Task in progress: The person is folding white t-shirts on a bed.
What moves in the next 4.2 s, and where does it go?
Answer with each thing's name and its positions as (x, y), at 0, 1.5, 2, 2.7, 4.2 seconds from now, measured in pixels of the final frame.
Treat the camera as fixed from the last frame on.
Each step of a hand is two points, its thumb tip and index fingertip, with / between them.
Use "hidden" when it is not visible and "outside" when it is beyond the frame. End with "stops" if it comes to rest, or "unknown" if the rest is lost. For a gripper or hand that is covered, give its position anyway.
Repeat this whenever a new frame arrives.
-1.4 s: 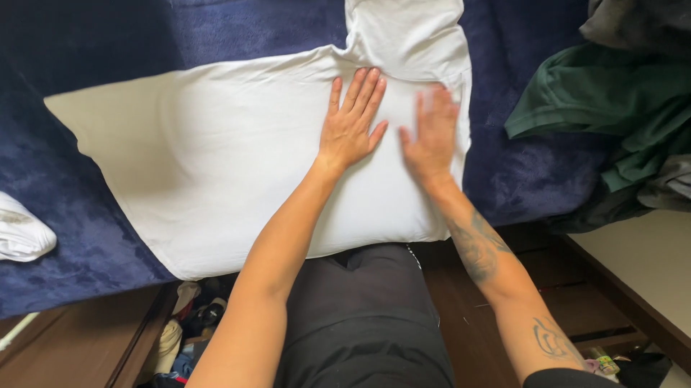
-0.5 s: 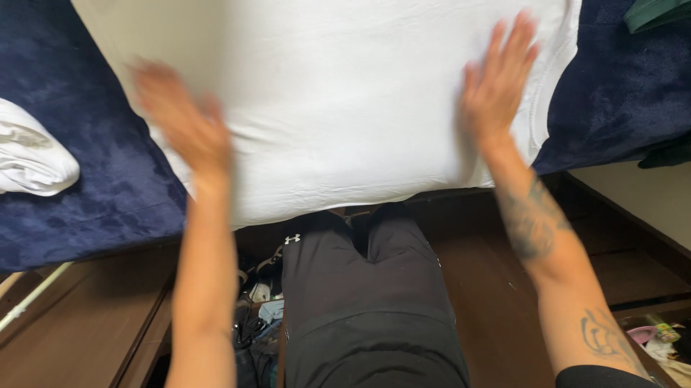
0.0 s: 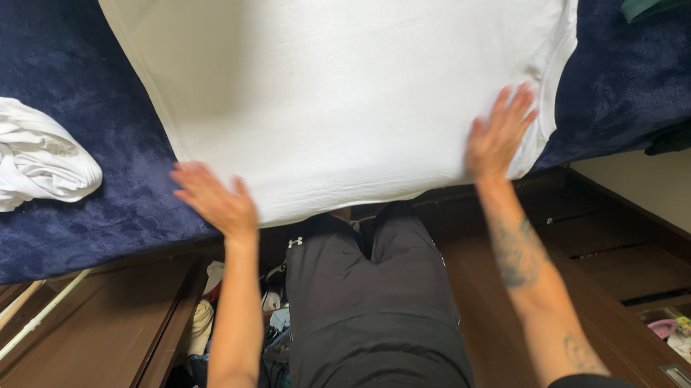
white t-shirt: (351, 92) (345, 112) (355, 114) (349, 153) (358, 138)
left hand: (239, 178)/(200, 161) (246, 242)/(254, 236) (251, 245)/(252, 243) (242, 243)/(230, 231) (520, 166)/(514, 130)
right hand: (477, 118)/(509, 88) (492, 195)/(468, 185) (481, 230)/(475, 216) (475, 202)/(480, 188) (534, 211)/(540, 204)

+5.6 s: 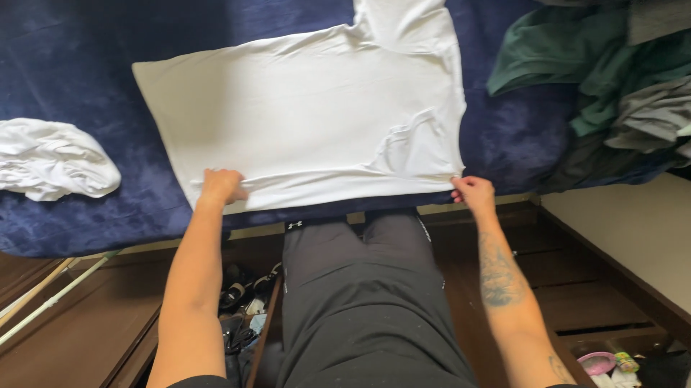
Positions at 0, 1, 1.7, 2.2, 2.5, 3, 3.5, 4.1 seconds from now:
white t-shirt: (318, 119) (292, 141) (292, 141) (285, 144) (296, 153) (319, 154) (322, 157) (324, 158)
left hand: (247, 197)/(243, 183) (131, 196)/(131, 196) (104, 66)/(111, 65) (137, 118)/(149, 119) (149, 145)/(161, 144) (297, 153)/(301, 154) (406, 125)/(398, 130) (403, 136)/(394, 143)
right hand: (453, 178)/(453, 185) (391, 152)/(389, 157) outside (427, 40)/(424, 44) (432, 109)/(435, 103) (452, 152)/(459, 143) (463, 141)/(466, 144) (453, 142)/(459, 142)

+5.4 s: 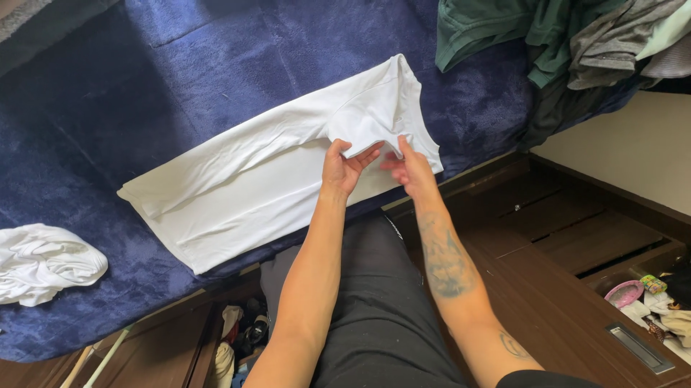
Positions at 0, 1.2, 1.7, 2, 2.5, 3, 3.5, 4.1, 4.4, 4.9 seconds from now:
white t-shirt: (286, 167) (278, 180) (272, 183) (269, 179) (297, 174) (297, 174) (297, 174) (297, 174) (297, 174) (304, 200)
left hand: (348, 143)/(362, 130) (359, 166)/(348, 146) (139, 202)/(156, 204) (120, 199)/(128, 202) (189, 193)/(177, 178) (200, 186)/(161, 165) (257, 212)/(230, 189) (208, 232)/(209, 225) (188, 234)/(170, 236) (199, 258)/(196, 260)
right hand: (399, 140)/(391, 152) (358, 100)/(376, 69) (289, 173)/(281, 157) (301, 163)/(289, 157) (301, 160)/(300, 138) (362, 127)/(381, 92) (371, 154)/(384, 121) (340, 196)/(338, 187) (318, 208)/(318, 199) (135, 231)/(152, 205)

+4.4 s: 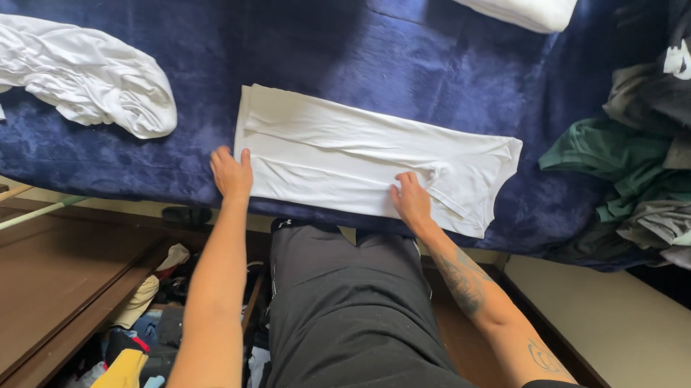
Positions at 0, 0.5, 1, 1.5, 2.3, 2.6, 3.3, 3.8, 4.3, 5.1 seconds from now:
white t-shirt: (369, 162) (362, 179) (362, 177) (409, 175) (439, 179) (483, 179) (504, 168) (520, 181) (472, 114) (509, 50)
left hand: (251, 154)/(232, 147) (234, 185)/(224, 187) (255, 197)/(252, 189) (374, 212)/(364, 207) (369, 211)/(360, 209) (465, 219)/(457, 217) (531, 225)/(540, 214) (517, 230)/(527, 220) (442, 69)/(432, 60) (485, 5)/(477, 20)
right hand: (393, 186)/(397, 178) (205, 123)/(241, 108) (248, 120)/(254, 115) (372, 138)/(376, 134) (381, 119)/(384, 122) (446, 125)/(447, 124) (569, 130)/(582, 108) (579, 161)/(564, 146) (563, 90)/(536, 104) (552, 52)/(541, 48)

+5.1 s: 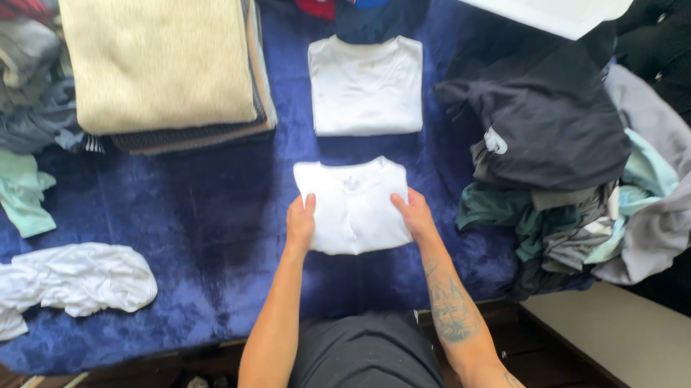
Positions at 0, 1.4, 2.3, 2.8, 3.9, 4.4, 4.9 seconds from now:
white t-shirt: (354, 207) (355, 87) (369, 93) stops
left hand: (311, 195)/(317, 196) (312, 82)/(307, 104) (302, 76)/(295, 93) (359, 74)/(329, 44) (324, 241)/(298, 221) (260, 332)/(246, 315) outside
right hand: (391, 197)/(387, 190) (403, 158)/(403, 175) (403, 157)/(402, 175) (400, 158)/(399, 176) (412, 171)/(412, 185) (332, 243)/(334, 249) (220, 326)/(228, 328)

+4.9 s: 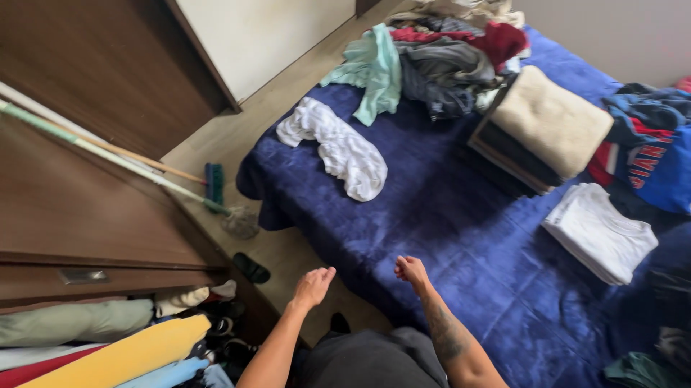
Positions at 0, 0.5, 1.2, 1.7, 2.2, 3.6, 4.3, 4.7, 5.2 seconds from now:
white t-shirt: (337, 145) (337, 145) (297, 103) (343, 130) (417, 189) (430, 236) (416, 242) (462, 299) (475, 335)
left hand: (332, 268)/(327, 279) (265, 213)/(269, 224) (260, 71)/(263, 69) (340, 69)/(353, 63) (416, 56)/(415, 64) (408, 65)/(406, 72) (401, 219)/(442, 184) (412, 200)/(419, 198) (426, 257)/(430, 253)
right hand: (398, 256)/(395, 263) (331, 193)/(333, 194) (313, 83)/(319, 88) (333, 88)/(339, 82) (449, 251)/(455, 249) (616, 375)/outside (518, 254)/(526, 250) (594, 306)/(613, 312) outside

